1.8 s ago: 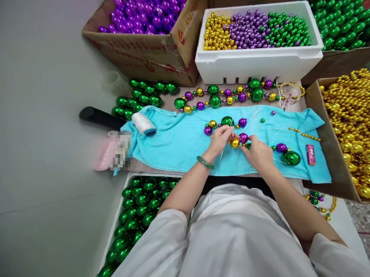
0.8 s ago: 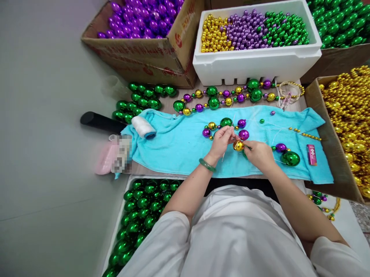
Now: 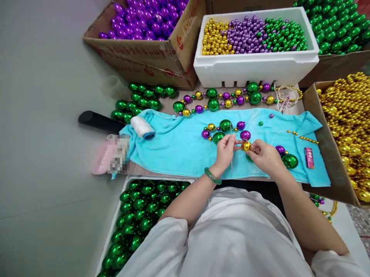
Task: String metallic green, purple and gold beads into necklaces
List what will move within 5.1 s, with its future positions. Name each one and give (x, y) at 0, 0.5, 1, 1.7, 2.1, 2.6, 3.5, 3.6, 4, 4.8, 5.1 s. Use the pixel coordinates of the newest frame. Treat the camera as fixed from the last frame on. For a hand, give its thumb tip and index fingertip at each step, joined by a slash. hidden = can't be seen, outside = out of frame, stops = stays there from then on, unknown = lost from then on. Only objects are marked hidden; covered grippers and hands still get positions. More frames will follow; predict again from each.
unfinished green, purple and gold bead necklace: (246, 145) (245, 147) (240, 146) (243, 149) (243, 145) (247, 144) (239, 145) (236, 145) (236, 148) (238, 152) (237, 148)
long thin beading needle: (232, 146) (229, 138) (228, 146) (231, 146) (228, 153) (237, 133) hidden hidden hidden hidden hidden
left hand: (236, 134)/(236, 143) (232, 134)/(234, 144) (228, 130)/(231, 141) (234, 132)/(235, 143) (235, 134)/(236, 143) (235, 132)/(235, 143) (225, 132)/(227, 142) (226, 132)/(227, 142) (231, 132)/(233, 142) (239, 135)/(239, 146) (234, 132)/(234, 143)
right hand: (248, 152)/(252, 152) (253, 147)/(253, 150) (248, 149)/(248, 152) (251, 142)/(253, 144) (253, 140)/(256, 137) (252, 137)/(257, 131) (250, 146)/(252, 149) (249, 146)/(251, 149) (247, 145)/(250, 150) (247, 147)/(248, 150) (251, 144)/(254, 147)

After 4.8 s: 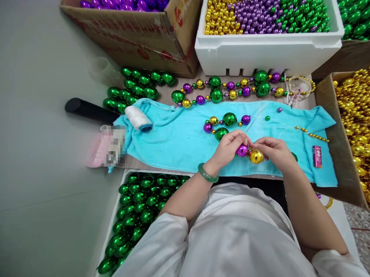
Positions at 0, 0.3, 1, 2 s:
unfinished green, purple and gold bead necklace: (243, 150) (243, 146) (243, 145) (238, 156)
left hand: (248, 132)/(246, 144) (241, 128)/(240, 140) (238, 126)/(238, 137) (251, 145)/(244, 158)
right hand: (253, 145)/(254, 147) (259, 142)/(261, 144) (259, 143)/(260, 146) (244, 149)/(248, 157)

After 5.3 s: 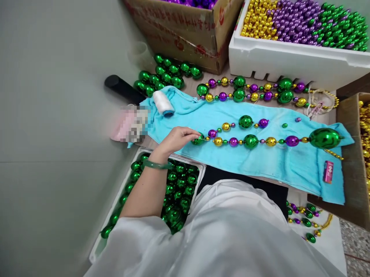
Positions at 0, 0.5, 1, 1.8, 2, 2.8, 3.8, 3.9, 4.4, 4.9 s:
unfinished green, purple and gold bead necklace: (250, 142) (249, 144) (254, 143) (257, 145) (256, 144) (256, 140) (256, 139) (256, 139) (254, 141) (261, 139)
left hand: (197, 136)/(201, 137) (206, 134)/(210, 131) (223, 117)/(226, 112) (251, 126)/(248, 125) (247, 127)/(243, 126) (271, 148)/(271, 147) (270, 150)/(270, 147) (271, 150)/(271, 147) (262, 153)/(270, 153) (256, 147)/(271, 144)

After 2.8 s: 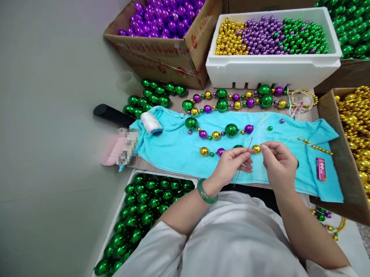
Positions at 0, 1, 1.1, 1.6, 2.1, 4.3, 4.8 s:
left hand: (253, 155)/(255, 153) (253, 156)/(255, 154) (254, 156)/(256, 154) (249, 160)/(257, 159) (241, 155)/(256, 150) unknown
right hand: (263, 146)/(263, 148) (257, 147)/(257, 150) (257, 146)/(257, 149) (255, 149)/(254, 151) (366, 141)/outside (305, 84)/(281, 77) (259, 132)/(259, 132)

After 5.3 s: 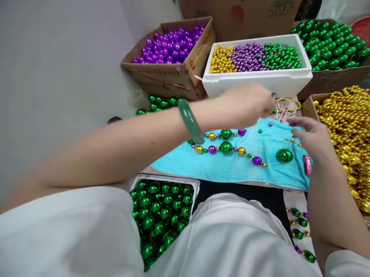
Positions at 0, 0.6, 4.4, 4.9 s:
unfinished green, purple and gold bead necklace: (224, 138) (225, 132) (214, 145) (213, 142)
right hand: (284, 132)/(282, 122) (251, 135)/(247, 136) unknown

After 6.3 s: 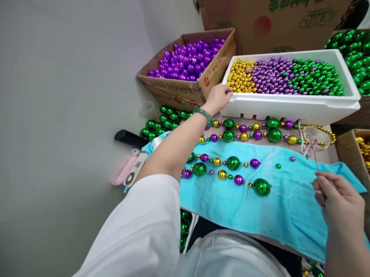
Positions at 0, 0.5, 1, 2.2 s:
long thin beading needle: (314, 155) (317, 144) (329, 142) (274, 163)
left hand: (231, 94)/(232, 94) (264, 84)/(266, 85) (299, 91)/(296, 89) (249, 135)/(252, 129)
right hand: (315, 175)/(315, 174) (320, 168)/(317, 167) (329, 167)/(328, 166) (292, 188)/(290, 184)

